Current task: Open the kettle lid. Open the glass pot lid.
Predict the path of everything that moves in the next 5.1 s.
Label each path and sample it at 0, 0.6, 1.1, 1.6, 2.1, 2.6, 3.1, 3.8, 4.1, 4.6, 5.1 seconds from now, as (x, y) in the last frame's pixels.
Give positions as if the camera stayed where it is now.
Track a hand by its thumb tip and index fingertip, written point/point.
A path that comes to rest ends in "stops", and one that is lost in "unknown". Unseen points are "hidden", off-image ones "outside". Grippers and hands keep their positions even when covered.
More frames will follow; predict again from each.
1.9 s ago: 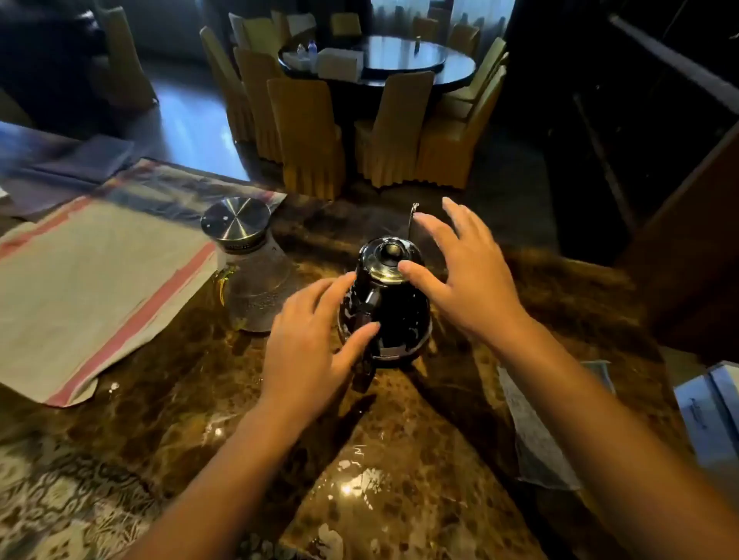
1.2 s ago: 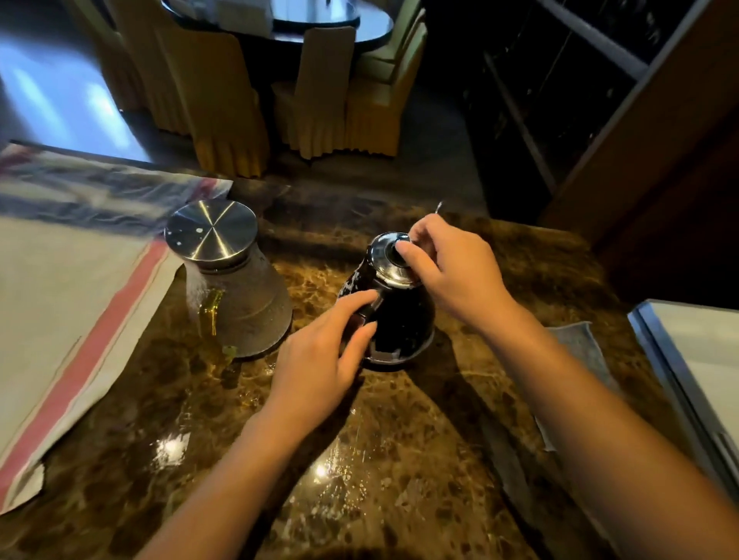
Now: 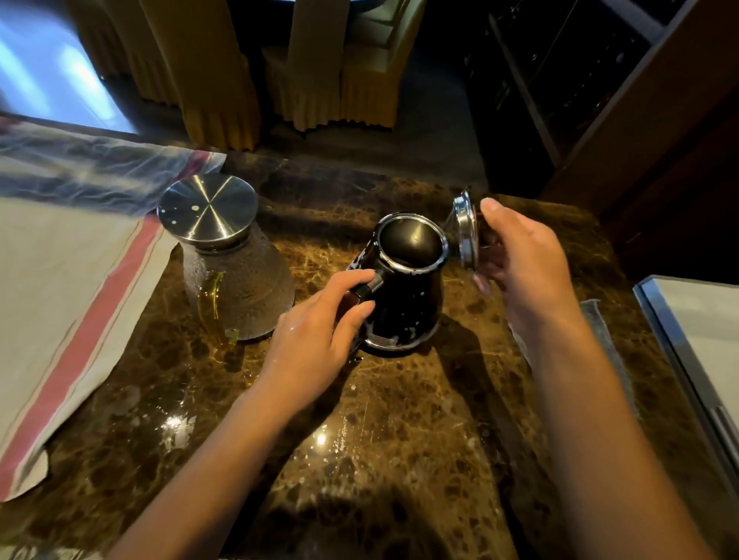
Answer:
steel kettle lid with black knob: (466, 231) (534, 335) (513, 424) (497, 450) (496, 456) stops
flat round steel pitcher lid: (208, 209) (208, 209) (208, 209) (208, 209) (208, 209) (208, 209) (208, 209) (196, 213) (191, 205) (193, 192) (304, 225)
glass pitcher with yellow handle: (237, 282) (237, 282) (237, 282) (237, 282) (237, 282) (237, 282) (237, 282) (238, 285) (232, 278) (227, 269) (231, 264)
black gooseneck kettle: (402, 289) (400, 295) (400, 300) (397, 299) (395, 296) (384, 302) stops
left hand: (365, 306)/(367, 268) (385, 325)/(375, 287) (399, 333)/(380, 298) (401, 334)/(381, 300) (398, 336)/(383, 299) (375, 338)/(365, 313) (233, 319)/(205, 278) (221, 315)/(207, 279) stops
right hand: (483, 204)/(458, 242) (542, 349)/(540, 367) (536, 424)/(533, 444) (498, 456)/(512, 478) (504, 441)/(505, 470) (528, 381)/(517, 385) (338, 255)/(328, 188) (162, 241)/(160, 180) (155, 228)/(155, 181) (168, 195)/(168, 163) (284, 222)/(288, 170)

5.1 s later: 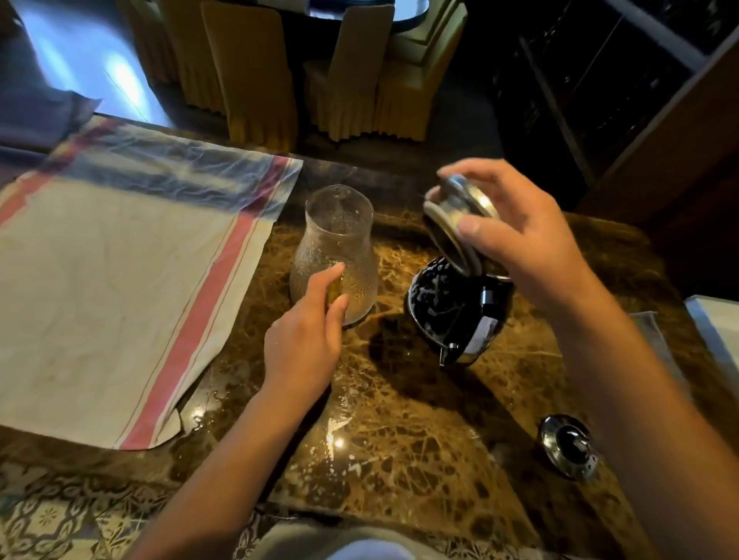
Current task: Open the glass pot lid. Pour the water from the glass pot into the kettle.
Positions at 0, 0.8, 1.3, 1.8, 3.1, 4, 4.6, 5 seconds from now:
flat round steel pitcher lid: (462, 222) (543, 439) (502, 450) (509, 447) (505, 464) stops
glass pitcher with yellow handle: (335, 257) (345, 267) (345, 266) (346, 267) (344, 267) (345, 268) (387, 292) (388, 270)
left hand: (340, 297)/(334, 267) (336, 294)/(324, 267) (333, 294)/(323, 267) (335, 296)/(323, 268) (341, 287)/(322, 272) (337, 246)/(331, 281) (406, 233)/(373, 274) (423, 206)/(384, 240)
right hand: (454, 218)/(442, 177) (522, 458)/(530, 401) (474, 472)/(493, 416) (483, 449)/(504, 400) (512, 321)/(487, 343) (513, 310)/(491, 347) stops

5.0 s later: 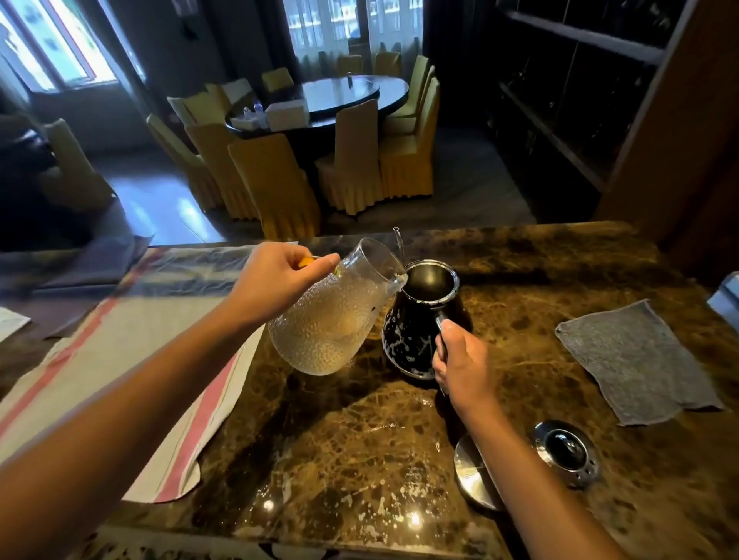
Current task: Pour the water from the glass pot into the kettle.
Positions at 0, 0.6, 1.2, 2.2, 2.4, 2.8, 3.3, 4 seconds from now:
glass pitcher with yellow handle: (333, 311) (337, 304) (332, 302) (332, 301) (332, 301) (327, 301) stops
left hand: (336, 255)/(308, 287) (357, 247)/(325, 272) (370, 245)/(330, 261) (383, 246)/(334, 258) (383, 248)/(340, 261) (383, 246)/(340, 259) (380, 243)/(340, 256) (383, 243)/(340, 250)

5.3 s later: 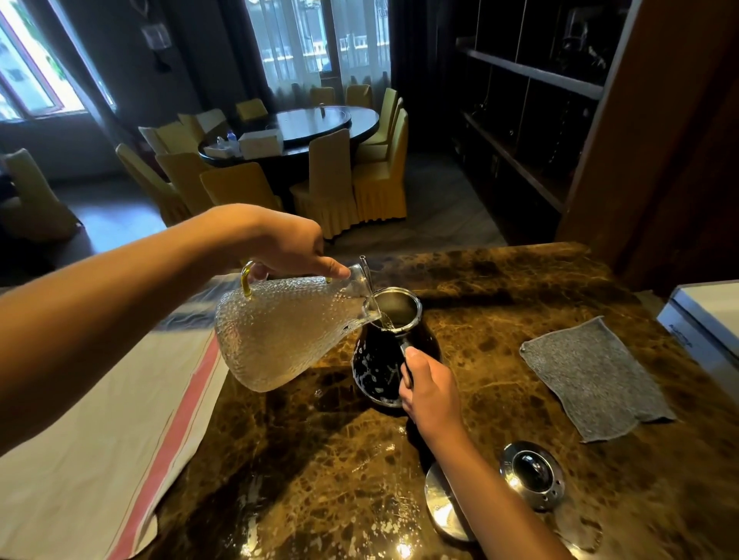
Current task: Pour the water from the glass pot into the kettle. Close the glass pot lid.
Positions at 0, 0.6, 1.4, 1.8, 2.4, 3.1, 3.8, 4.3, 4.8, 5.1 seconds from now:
flat round steel pitcher lid: (449, 502) (449, 502) (449, 502) (449, 502) (449, 502) (449, 502) (453, 492) (289, 410) (225, 293) (229, 304)
glass pitcher with yellow handle: (290, 326) (291, 331) (280, 333) (255, 336) (261, 349) (261, 352) (260, 348) (262, 348) (255, 349) (254, 355)
black gooseneck kettle: (393, 351) (393, 353) (388, 354) (383, 352) (382, 351) (380, 350) (373, 342) stops
left hand: (348, 274)/(299, 277) (343, 276)/(294, 286) (252, 285)/(244, 318) (211, 312)/(230, 334) (214, 330)/(235, 360) (218, 354)/(239, 382) (219, 355)/(242, 389) (216, 353)/(234, 389) (217, 354)/(225, 385) (214, 355)/(224, 384)
right hand: (406, 351)/(409, 385) (406, 351)/(407, 384) (405, 349)/(406, 383) (404, 350)/(401, 377) (404, 348)/(400, 380) (409, 348)/(402, 379) (427, 511)/(448, 456) (271, 428)/(293, 371) (213, 292)/(224, 255) (214, 313)/(216, 283)

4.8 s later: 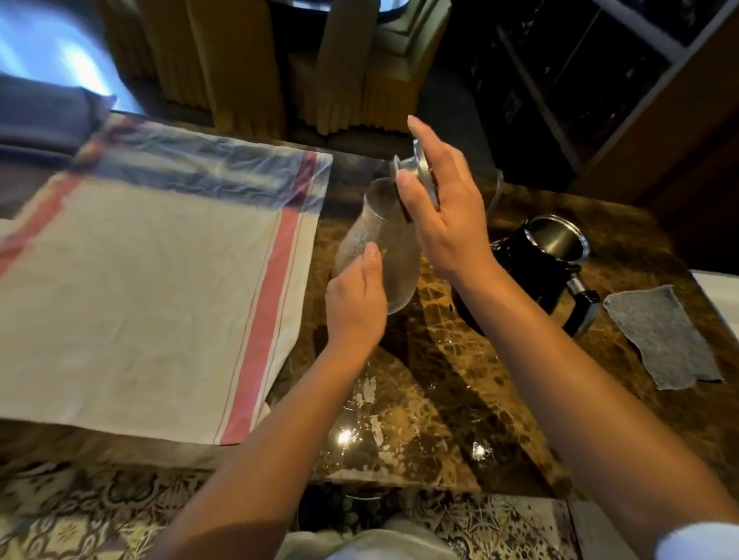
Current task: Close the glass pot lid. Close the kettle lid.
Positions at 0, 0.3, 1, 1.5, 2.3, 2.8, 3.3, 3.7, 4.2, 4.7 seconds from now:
steel kettle lid with black knob: (626, 409) (626, 409) (626, 409) (626, 409) (626, 409) (626, 410) (619, 412) (628, 348) (605, 234) (553, 244)
flat round steel pitcher lid: (417, 176) (397, 191) (387, 195) (396, 199) (401, 204) stops
glass pitcher with yellow handle: (380, 249) (380, 256) (379, 258) (385, 271) stops
black gooseneck kettle: (531, 274) (531, 274) (531, 274) (531, 274) (557, 280) (547, 276) (535, 282) (519, 284) (518, 289) (521, 291)
left hand: (369, 247)/(385, 285) (368, 248)/(385, 284) (368, 250)/(384, 285) (382, 266)/(372, 259) (618, 311)/(599, 282) (606, 310)/(598, 288) (570, 304)/(575, 290) (535, 298)/(530, 275) (527, 298)/(519, 276) (536, 299)/(522, 276)
right hand: (406, 170)/(417, 124) (378, 197)/(376, 157) (371, 199)/(363, 171) (405, 229)/(389, 195) (646, 382)/(631, 360) (620, 402)/(634, 403) (615, 403)/(633, 406) (636, 339)/(648, 339) (612, 216)/(613, 216) (546, 220)/(551, 220)

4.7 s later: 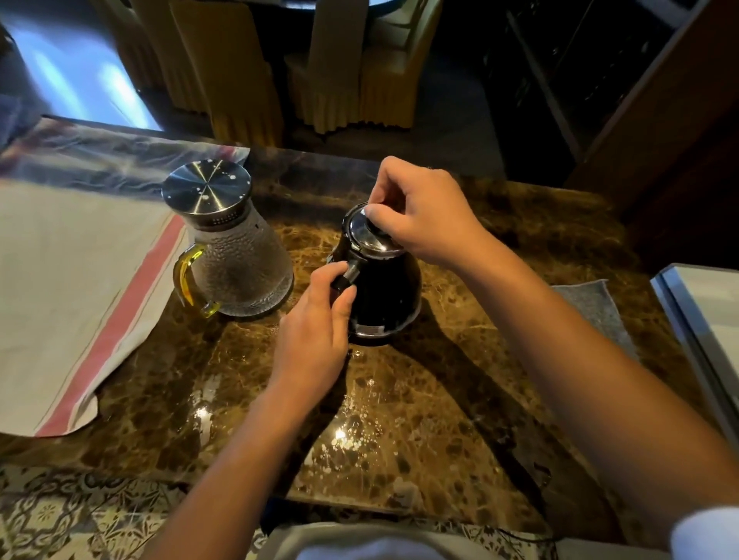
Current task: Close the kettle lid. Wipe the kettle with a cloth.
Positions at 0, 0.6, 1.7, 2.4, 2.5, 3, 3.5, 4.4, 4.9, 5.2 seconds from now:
black gooseneck kettle: (379, 284) (378, 283) (377, 286) (375, 286) (374, 288) (377, 289) (378, 286) (367, 296) stops
small grey cloth: (591, 312) (591, 312) (591, 312) (591, 312) (593, 332) (578, 341) (541, 343) (435, 226) (417, 265) (411, 265)
left hand: (349, 291)/(343, 265) (348, 292)/(340, 265) (351, 288)/(340, 264) (366, 300)/(353, 273) (365, 301)/(353, 276) (372, 303)/(352, 274) (364, 301)/(353, 274) (410, 214)/(401, 189) (403, 216)/(402, 213) (398, 209)/(404, 208)
right hand: (363, 203)/(372, 203) (360, 205)/(365, 201) (364, 216)/(363, 209) (532, 316)/(544, 293) (529, 327)/(551, 303) (535, 334)/(537, 333) (544, 292)/(543, 298) (477, 196)/(417, 218) (412, 236)/(405, 242) (413, 246)/(393, 237)

